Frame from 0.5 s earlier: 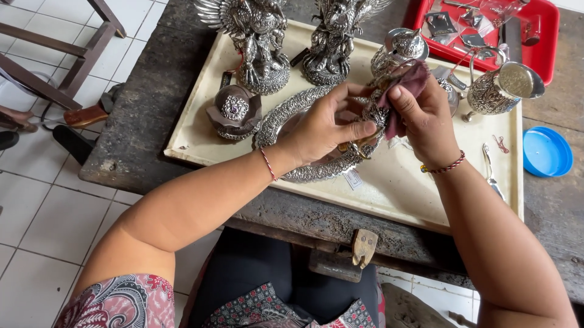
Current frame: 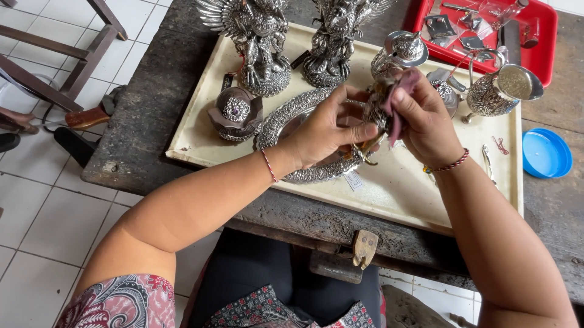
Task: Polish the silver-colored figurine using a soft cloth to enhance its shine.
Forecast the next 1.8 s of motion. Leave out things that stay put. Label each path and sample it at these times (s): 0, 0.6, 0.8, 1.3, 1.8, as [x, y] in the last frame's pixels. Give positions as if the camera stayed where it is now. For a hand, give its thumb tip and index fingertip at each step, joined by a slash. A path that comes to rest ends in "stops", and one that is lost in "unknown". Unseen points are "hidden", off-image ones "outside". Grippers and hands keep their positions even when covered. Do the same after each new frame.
small silver figurine with gold accents: [375, 115] [371, 111] [366, 106] [361, 113] [364, 117]
maroon polishing cloth: [401, 96] [388, 97] [379, 103] [376, 116] [376, 125]
left hand: [376, 128]/[373, 102] [372, 128]/[361, 94] [371, 126]/[357, 91] [367, 138]/[353, 104] [366, 144]/[355, 111]
right hand: [396, 92]/[391, 87] [377, 93]/[377, 81] [361, 116]/[372, 75] [361, 130]/[371, 90] [367, 134]/[372, 92]

